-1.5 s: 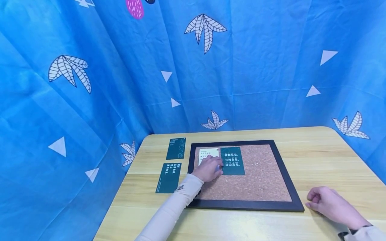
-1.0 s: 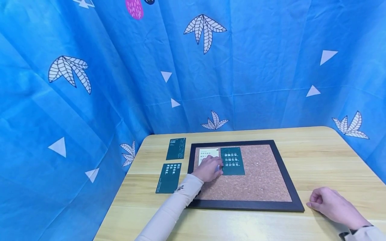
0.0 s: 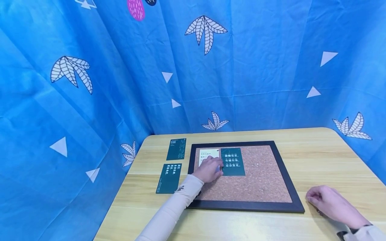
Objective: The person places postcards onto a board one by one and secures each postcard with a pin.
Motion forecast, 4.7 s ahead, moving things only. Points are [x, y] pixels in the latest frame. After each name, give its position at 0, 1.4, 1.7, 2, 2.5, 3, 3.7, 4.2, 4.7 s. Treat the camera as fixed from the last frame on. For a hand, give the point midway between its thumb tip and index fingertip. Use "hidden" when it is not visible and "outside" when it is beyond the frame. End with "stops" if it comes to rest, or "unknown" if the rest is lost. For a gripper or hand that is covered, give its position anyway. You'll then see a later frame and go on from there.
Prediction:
small metal pin: [307, 200] [297, 188] [291, 182] [285, 179] [275, 168] [268, 162] [259, 152] [252, 148] [247, 147]
right hand: [306, 200] [298, 188] [291, 184] [284, 180] [274, 171] [267, 163] [257, 154] [250, 149] [246, 148]

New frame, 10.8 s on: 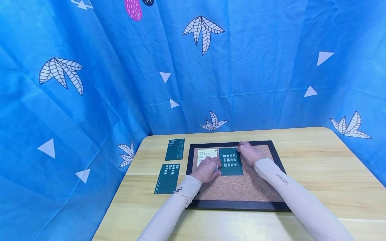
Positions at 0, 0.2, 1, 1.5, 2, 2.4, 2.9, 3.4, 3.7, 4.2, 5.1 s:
left hand: [220, 170] [220, 170] [220, 170] [220, 170] [220, 170] [220, 170] [220, 170] [220, 170] [220, 171] [216, 165] [170, 146]
right hand: [236, 152] [237, 152] [237, 154] [236, 152] [241, 150] [256, 151] [275, 158] [278, 162] stops

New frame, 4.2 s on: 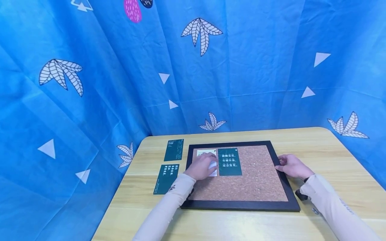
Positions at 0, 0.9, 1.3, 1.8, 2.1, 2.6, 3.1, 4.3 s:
left hand: [215, 165] [169, 146] [166, 151] [170, 155] [169, 157] [166, 157] [161, 156] [161, 156]

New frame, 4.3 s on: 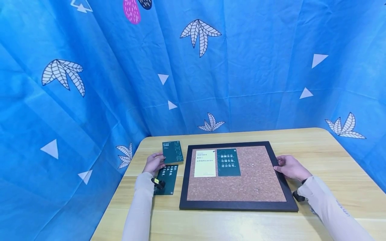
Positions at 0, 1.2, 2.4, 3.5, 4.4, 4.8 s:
dark green postcard with large outlined characters: [173, 152] [191, 150] [214, 151] [235, 158] [242, 163] [245, 162]
left hand: [161, 156] [179, 153] [203, 154] [223, 160] [231, 165] [234, 165]

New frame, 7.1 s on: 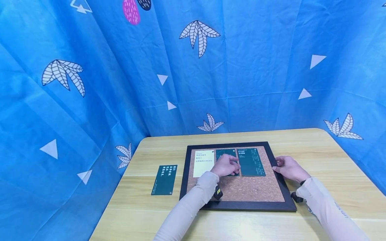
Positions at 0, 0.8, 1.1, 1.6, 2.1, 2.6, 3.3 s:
left hand: [238, 164] [241, 167] stops
right hand: [274, 164] [274, 164] [274, 164] [274, 164] [273, 164] [275, 164] [291, 180]

